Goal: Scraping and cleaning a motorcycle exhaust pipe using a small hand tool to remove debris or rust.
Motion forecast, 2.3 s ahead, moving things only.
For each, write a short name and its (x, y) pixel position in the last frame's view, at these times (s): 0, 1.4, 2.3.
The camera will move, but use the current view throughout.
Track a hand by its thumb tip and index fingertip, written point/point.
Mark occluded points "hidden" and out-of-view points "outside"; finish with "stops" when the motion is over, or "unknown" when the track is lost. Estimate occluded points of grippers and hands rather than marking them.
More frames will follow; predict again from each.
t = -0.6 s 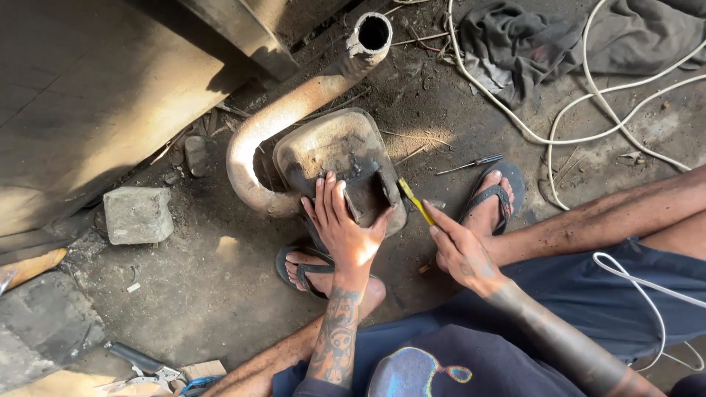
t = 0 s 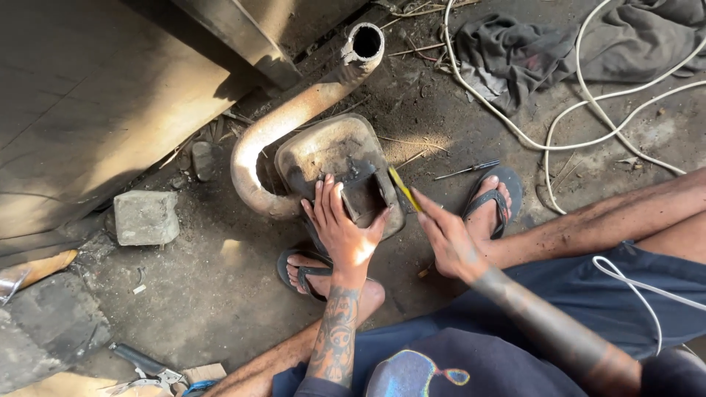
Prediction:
yellow hand scraper tool: (406, 191) (373, 126) (383, 138)
right hand: (422, 212)/(410, 188) (395, 165)/(381, 132) (404, 165)/(393, 143)

